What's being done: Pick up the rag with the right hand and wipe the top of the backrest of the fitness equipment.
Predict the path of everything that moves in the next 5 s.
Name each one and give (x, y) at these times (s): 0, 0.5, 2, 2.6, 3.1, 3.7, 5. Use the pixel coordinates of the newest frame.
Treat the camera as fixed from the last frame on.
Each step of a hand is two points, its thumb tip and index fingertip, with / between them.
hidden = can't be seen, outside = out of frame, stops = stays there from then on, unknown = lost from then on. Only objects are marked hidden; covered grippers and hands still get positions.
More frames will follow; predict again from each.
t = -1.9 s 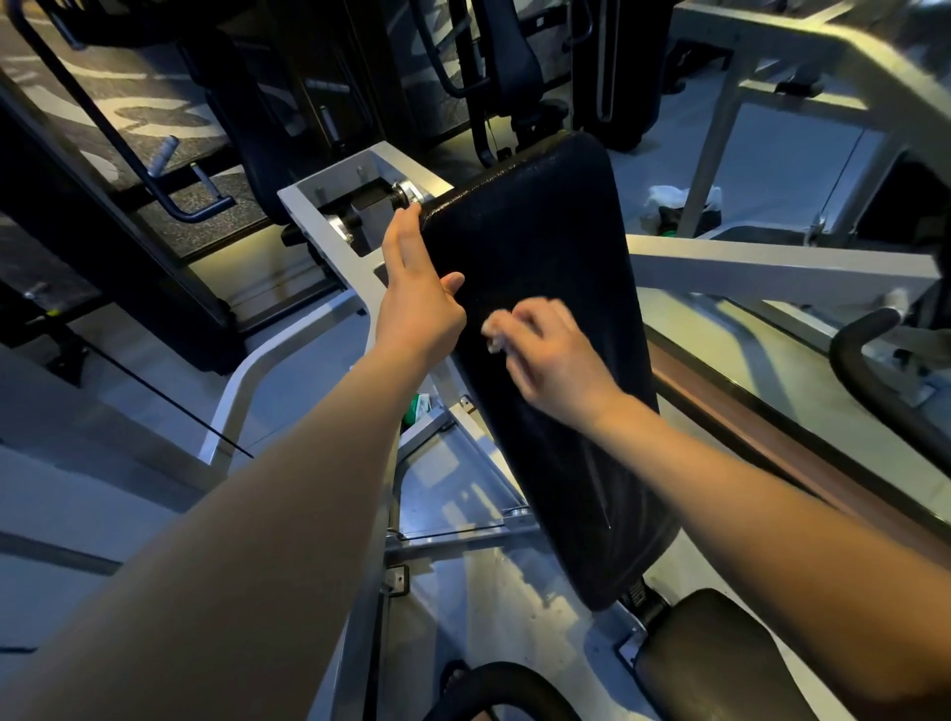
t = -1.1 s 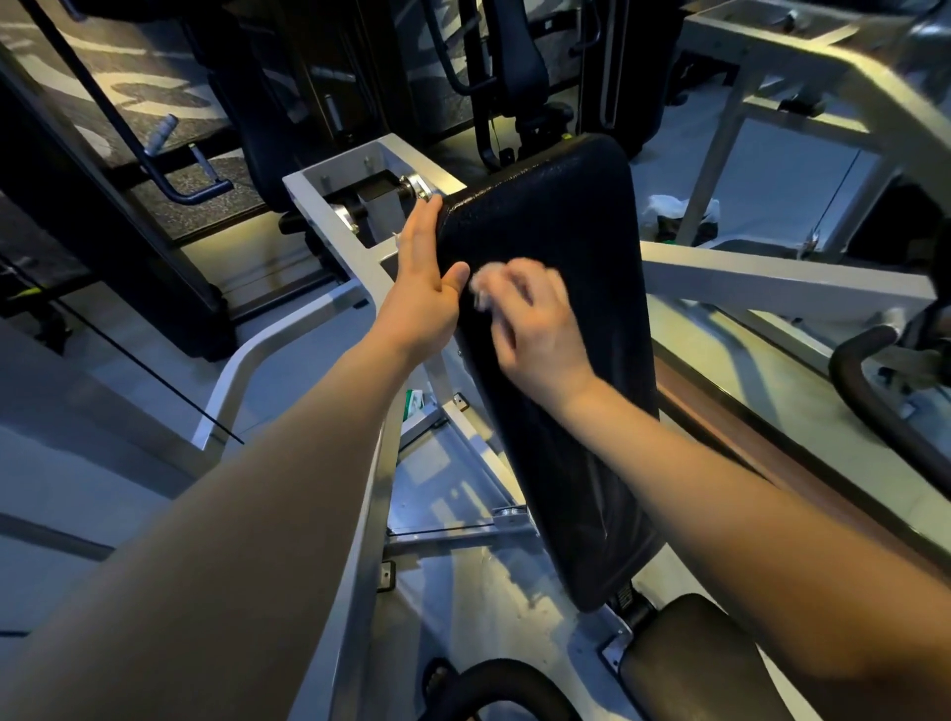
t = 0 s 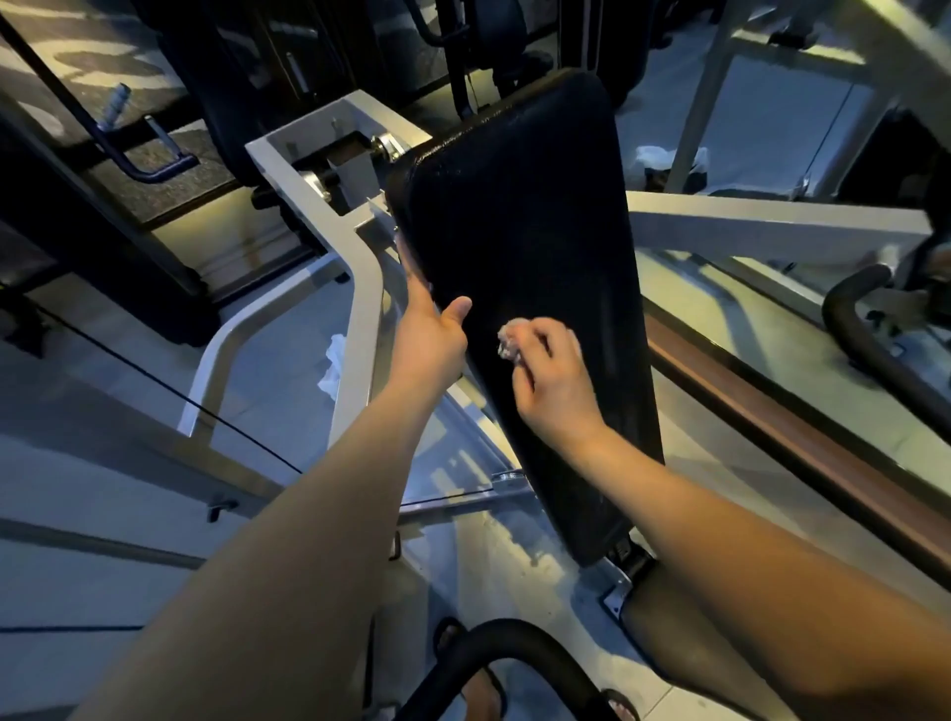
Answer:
small crumpled light rag: (508, 343) (522, 342) (583, 325) (551, 372) (572, 308) (624, 193) (591, 278)
left hand: (458, 302)/(410, 247) (459, 306)/(409, 247) (457, 316)/(412, 262) (455, 323)/(409, 259) (455, 316)/(411, 259) (462, 305)/(408, 250) (457, 307)/(398, 253)
right hand: (529, 367)/(510, 334) (537, 364)/(519, 336) (593, 346)/(576, 334) (559, 388)/(546, 376) (582, 330)/(567, 316) (630, 206)/(623, 196) (595, 291)/(592, 272)

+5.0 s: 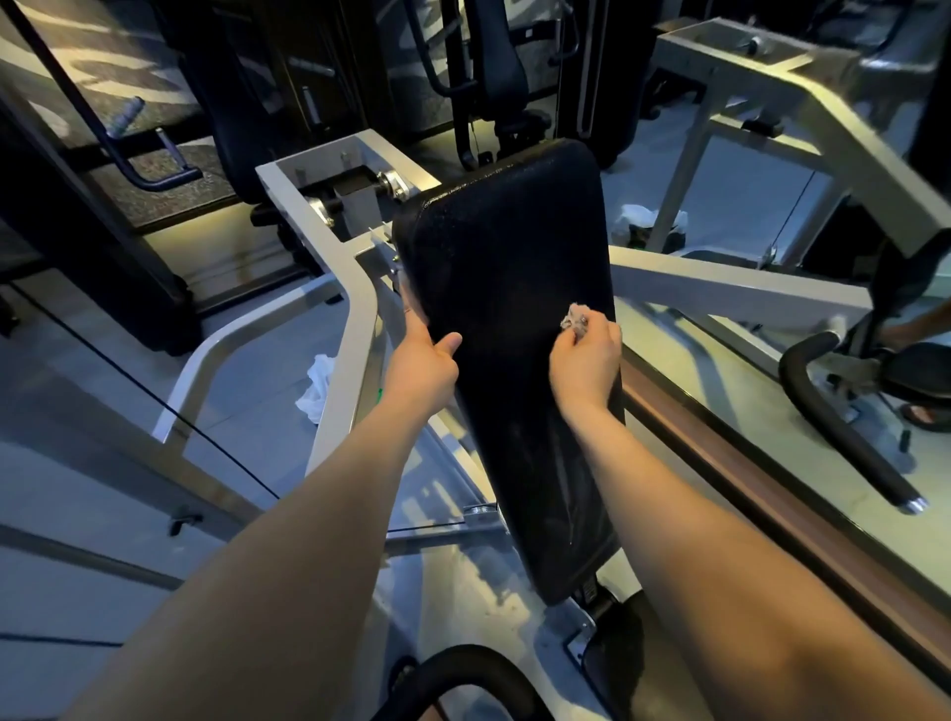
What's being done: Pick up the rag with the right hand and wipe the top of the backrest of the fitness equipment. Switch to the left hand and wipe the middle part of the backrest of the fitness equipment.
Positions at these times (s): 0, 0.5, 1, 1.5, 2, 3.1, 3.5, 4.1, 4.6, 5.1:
small crumpled light rag: (574, 321) (525, 336) (444, 359) (451, 374) (444, 368) (464, 410) (386, 469) (446, 470) (451, 466) (392, 415)
left hand: (448, 337)/(399, 283) (449, 339)/(405, 290) (391, 381)/(392, 366) (366, 378)/(389, 366) (371, 395)/(388, 380) (400, 406)/(431, 420) (371, 388)/(383, 431) (344, 397)/(343, 396) (434, 438)/(440, 446) (378, 382)/(374, 397)
right hand: (576, 333)/(574, 316) (529, 353)/(523, 323) (467, 368)/(443, 357) (486, 382)/(446, 362) (468, 383)/(438, 367) (528, 374)/(516, 372) (382, 487)/(396, 443) (451, 435)/(437, 440) (461, 433)/(442, 432) (446, 345)/(442, 333)

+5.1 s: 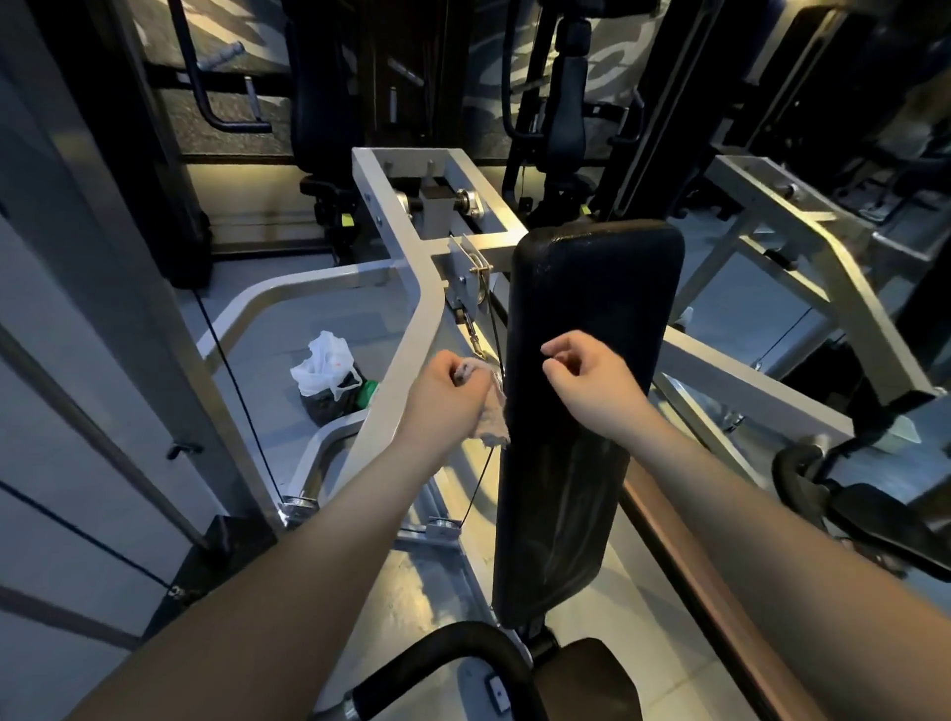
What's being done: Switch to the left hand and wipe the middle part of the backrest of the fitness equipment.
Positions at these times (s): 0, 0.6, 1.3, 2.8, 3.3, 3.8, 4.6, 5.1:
small crumpled light rag: (486, 401) (545, 249) (514, 288) (513, 353) (516, 362) (504, 439) (502, 453) (508, 455)
left hand: (483, 371)/(474, 382) (539, 272)/(538, 224) (506, 306)/(504, 265) (514, 366)/(514, 349) (507, 377)/(517, 346) (495, 446)/(508, 443) (486, 447)/(492, 452) (494, 452)/(500, 454)
right hand: (546, 358)/(541, 347) (566, 246)/(567, 218) (558, 262)/(573, 219) (534, 270)/(548, 229) stops

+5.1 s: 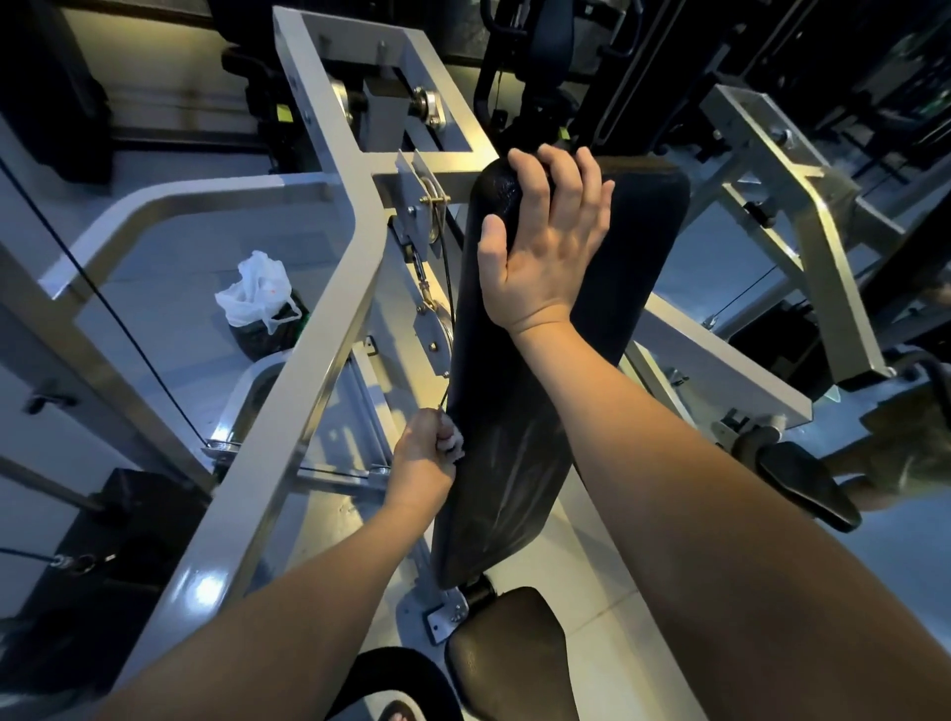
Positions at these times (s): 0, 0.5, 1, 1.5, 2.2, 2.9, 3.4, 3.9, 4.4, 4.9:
small crumpled light rag: (450, 442) (461, 277) (476, 199) (529, 213) (526, 347) (704, 377) (729, 264) (689, 213) hidden hidden
left hand: (435, 435)/(441, 441) (440, 283)/(454, 270) (451, 204)/(476, 194) (483, 244)/(524, 233) (526, 326)/(524, 328) (720, 331)/(720, 326) (705, 180)/(668, 164) (689, 160)/(652, 160) stops
right hand: (497, 217)/(520, 162) (500, 213)/(520, 157) (551, 229)/(581, 140) (563, 281)/(606, 192) (600, 310)/(591, 259) (714, 361)/(689, 352) (731, 279)/(738, 264) (701, 221)/(687, 199) (688, 205)/(663, 216) (670, 267)/(674, 292)

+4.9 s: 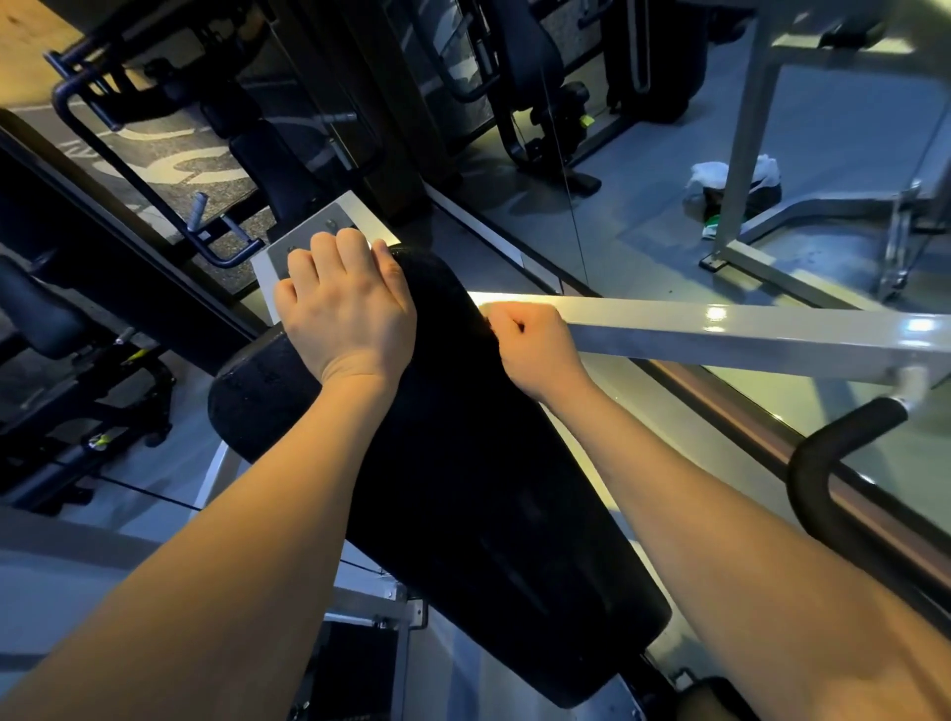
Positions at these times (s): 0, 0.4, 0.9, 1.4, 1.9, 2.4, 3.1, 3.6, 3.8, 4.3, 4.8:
small crumpled light rag: hidden hidden hidden hidden hidden hidden (541, 409) (514, 376) (535, 416) (472, 350) (352, 370)
left hand: (371, 245)/(353, 264) (372, 245)/(351, 264) (372, 247)/(353, 265) (373, 246)/(355, 265) (374, 249)/(354, 266) (373, 249)/(354, 264) (372, 249)/(354, 264) (371, 250)/(352, 261) (373, 250)/(355, 261) (293, 318)/(284, 289) (269, 468)/(220, 358)
right hand: (499, 313)/(499, 347) (545, 392)/(517, 413) (549, 396)/(531, 425) (571, 428)/(550, 456) (589, 452)/(569, 474) (582, 455)/(576, 469) (548, 395)/(523, 396) (535, 371)/(508, 388) (538, 427)/(534, 400) (471, 348)/(467, 354) (387, 386)/(359, 363)

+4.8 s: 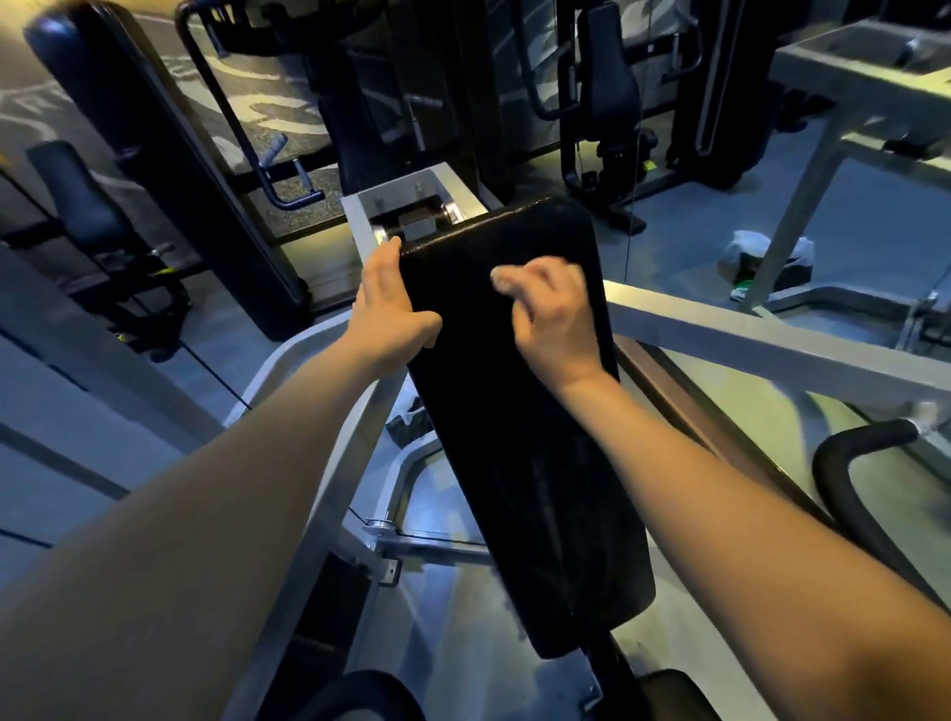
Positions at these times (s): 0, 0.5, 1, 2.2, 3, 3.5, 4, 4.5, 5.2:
small crumpled light rag: (504, 279) (509, 236) (456, 241) (438, 424) (394, 344) (445, 442) (588, 626) (612, 677) (582, 535)
left hand: (433, 332)/(402, 243) (420, 337)/(403, 246) (406, 343)/(402, 249) (366, 416)/(390, 414) (389, 445)/(413, 397) (395, 481)/(403, 447) (545, 634)/(529, 598) (572, 634)/(579, 633) (467, 543)/(470, 533)
right hand: (529, 298)/(511, 276) (531, 256)/(513, 227) (479, 265)/(463, 234) (453, 438)/(437, 427) (405, 354)/(396, 341) (453, 452)/(439, 445) (580, 586)/(565, 596) (586, 658)/(588, 667) (584, 532)/(568, 519)

